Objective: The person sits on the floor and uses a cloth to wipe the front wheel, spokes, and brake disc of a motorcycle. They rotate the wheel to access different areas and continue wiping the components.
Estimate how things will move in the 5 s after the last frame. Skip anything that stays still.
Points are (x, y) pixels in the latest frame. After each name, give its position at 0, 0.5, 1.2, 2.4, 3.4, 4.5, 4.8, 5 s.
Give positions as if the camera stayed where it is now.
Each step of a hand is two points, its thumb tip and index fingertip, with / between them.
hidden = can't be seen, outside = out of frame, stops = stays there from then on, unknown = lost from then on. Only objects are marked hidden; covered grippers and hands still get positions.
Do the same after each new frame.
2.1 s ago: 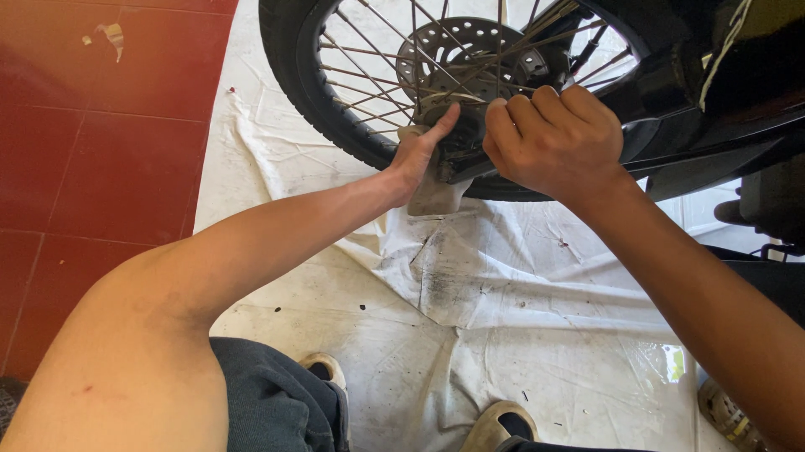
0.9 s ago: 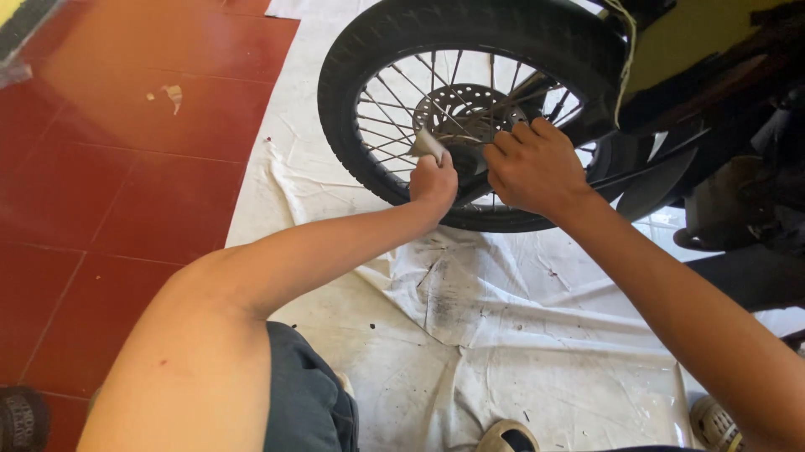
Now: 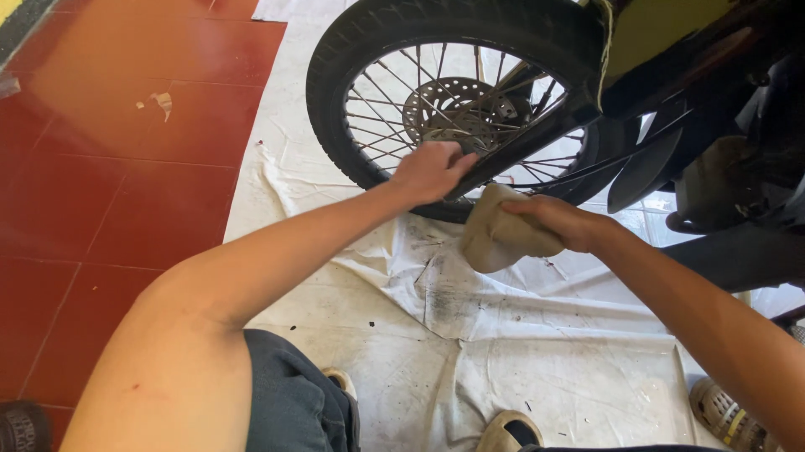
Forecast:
beige cleaning cloth: (501, 231) (495, 193) (486, 182) (490, 249) (489, 210) (521, 198) (549, 185) (550, 173)
left hand: (476, 158)/(461, 168) (448, 201)/(450, 158) (445, 199)/(451, 152) (440, 211)/(456, 174) (439, 209)/(450, 177) (438, 200)/(449, 176) (437, 197)/(451, 176) (436, 193)/(454, 174)
right hand: (494, 205)/(508, 210) (494, 200)/(494, 191) (477, 202)/(479, 187) (485, 238)/(482, 234) (490, 202)/(486, 180) (534, 187)/(545, 169) (570, 170)/(583, 153) (576, 141)/(582, 122)

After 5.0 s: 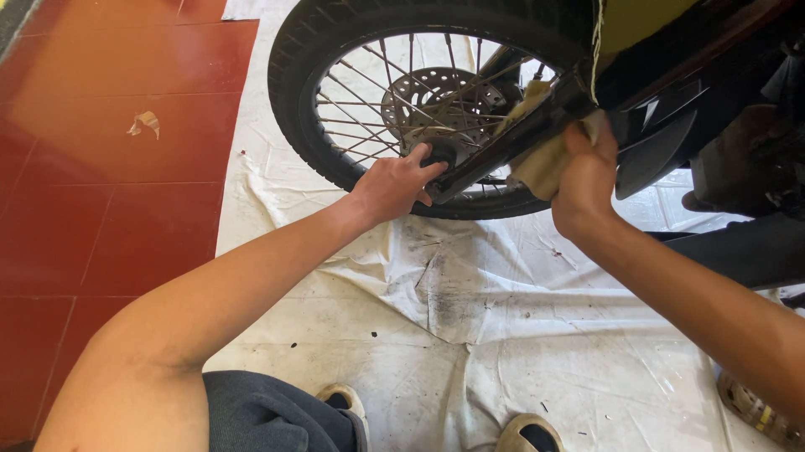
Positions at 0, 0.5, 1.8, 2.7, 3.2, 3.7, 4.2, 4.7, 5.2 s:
beige cleaning cloth: (542, 157) (500, 166) (491, 194) (483, 198) (519, 171) (451, 247) (409, 257) (409, 170) (413, 204)
left hand: (424, 187)/(441, 165) (425, 193)/(437, 164) (436, 157)/(431, 172) (439, 190)/(424, 182) (433, 183)/(419, 178) (436, 180)/(438, 196) (445, 233)/(435, 220) (434, 176)/(421, 187) (427, 190)/(410, 209)
right hand: (568, 119)/(574, 96) (517, 149)/(512, 135) (503, 170)/(507, 156) (499, 166)/(487, 162) (537, 139)/(536, 124) (440, 237)/(433, 218) (453, 223)/(440, 180) (470, 143)/(470, 131) (470, 150)/(471, 136)

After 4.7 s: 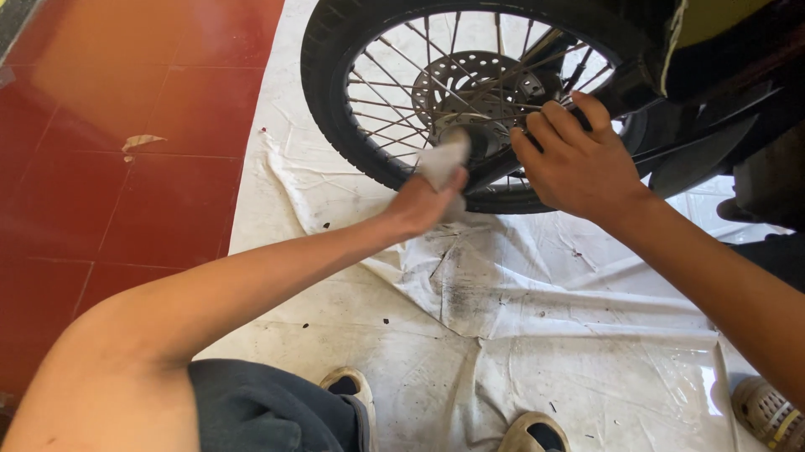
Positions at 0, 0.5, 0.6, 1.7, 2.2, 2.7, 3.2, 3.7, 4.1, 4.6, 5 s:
beige cleaning cloth: (444, 163) (444, 198) (442, 215) (434, 234) (451, 216) (455, 216) (434, 202) (432, 169) (443, 157) (449, 159) (388, 257)
left hand: (472, 172)/(453, 182) (462, 186)/(439, 203) (445, 174)/(427, 191) (461, 198)/(443, 213) (449, 151)/(466, 171) (467, 158)/(457, 185) (441, 155)/(434, 173) (443, 172)/(428, 193) (453, 176)/(445, 164) (451, 178)/(445, 175) (412, 226)/(394, 222)

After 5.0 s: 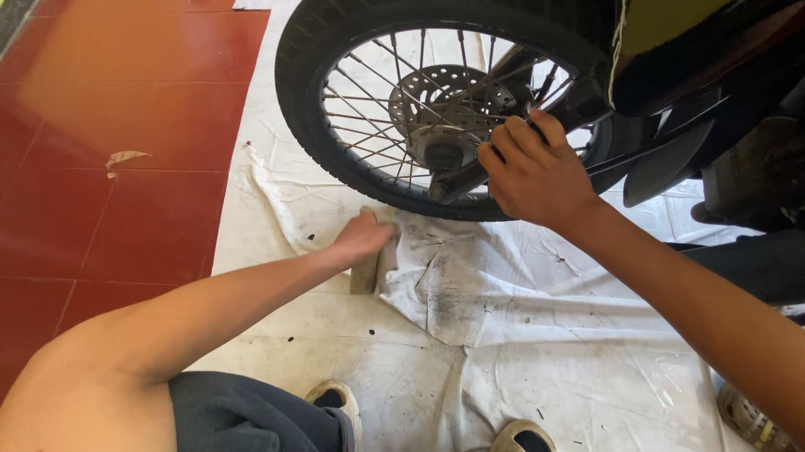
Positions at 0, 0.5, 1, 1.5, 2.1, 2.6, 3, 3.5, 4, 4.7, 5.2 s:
beige cleaning cloth: (374, 264) (433, 167) (430, 177) (355, 278) (379, 259) (377, 246) (397, 230) (442, 220) (444, 227) (424, 163) (450, 150)
left hand: (395, 232)/(378, 229) (440, 181)/(418, 212) (427, 207)/(411, 216) (380, 266)/(369, 259) (387, 245)/(377, 240) (393, 234)/(380, 233) (416, 200)/(406, 209) (441, 159)/(435, 179) (440, 166)/(436, 197) (457, 174)/(440, 202) (492, 197)/(476, 175)
right hand: (488, 159)/(490, 146) (487, 154)/(491, 141) (484, 161)/(490, 146) (488, 165)/(486, 142) (486, 172)/(480, 143) (491, 171)/(483, 141) (489, 169)/(483, 142) (482, 172)/(479, 148) (477, 173)/(478, 152) (483, 170)/(458, 144) (474, 182)/(462, 140)

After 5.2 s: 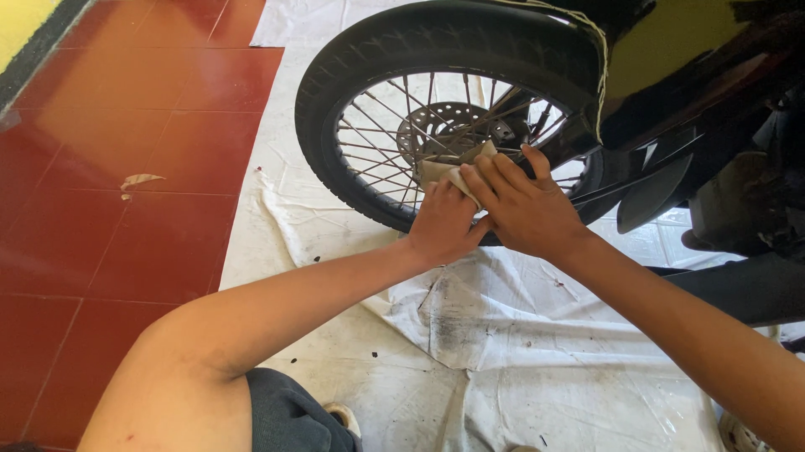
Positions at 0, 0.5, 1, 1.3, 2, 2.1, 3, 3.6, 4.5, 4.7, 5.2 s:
beige cleaning cloth: (455, 175) (449, 177) (433, 199) (359, 295) (456, 198) (457, 192) (464, 170) (456, 181) (406, 204) (437, 236) (441, 246)
left hand: (494, 217)/(479, 197) (491, 212)/(467, 191) (431, 215)/(418, 217) (376, 261)/(370, 259) (461, 171)/(448, 211) (451, 169)/(451, 205) (475, 176)/(460, 201) (463, 202)/(446, 210) (426, 202)/(415, 225) (448, 197)/(441, 219) (467, 182)/(441, 198)
right hand: (478, 204)/(467, 166) (476, 202)/(466, 166) (488, 203)/(480, 182) (490, 203)/(480, 183) (489, 196)/(481, 175) (488, 197)/(481, 172) (485, 198)/(482, 188) (483, 199)/(479, 184) stops

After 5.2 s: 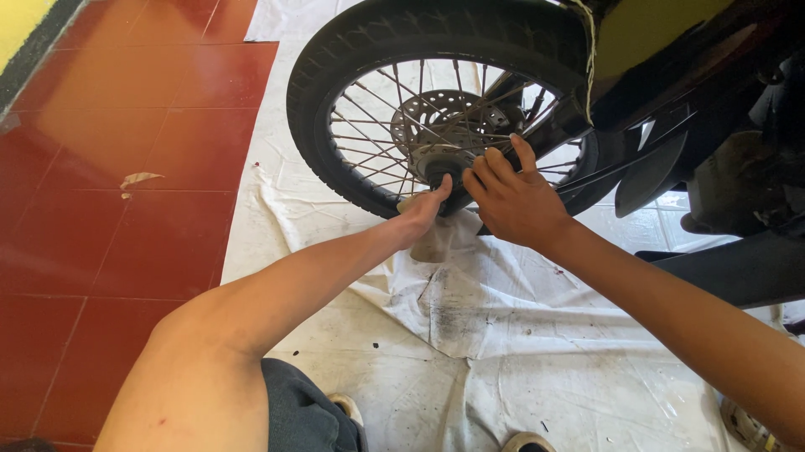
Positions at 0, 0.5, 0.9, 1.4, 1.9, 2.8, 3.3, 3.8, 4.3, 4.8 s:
beige cleaning cloth: (440, 236) (432, 228) (429, 155) (440, 163) (444, 160) (440, 184) (410, 247) (406, 237) (422, 240) (419, 245)
left hand: (464, 171)/(440, 189) (454, 177)/(438, 205) (450, 165)/(439, 199) (456, 203)/(446, 202) (467, 207)/(447, 199) (442, 199)/(441, 201) (426, 215)/(420, 218) (414, 195)/(405, 201) (446, 181)/(442, 207) (441, 182)/(429, 212)
right hand: (479, 188)/(472, 170) (478, 187)/(473, 171) (477, 191)/(474, 174) (477, 192)/(471, 172) (479, 194)/(450, 165) (480, 195)/(464, 168) (481, 193)/(462, 165) (479, 188)/(463, 163) (475, 193)/(459, 165) (470, 198)/(466, 174)

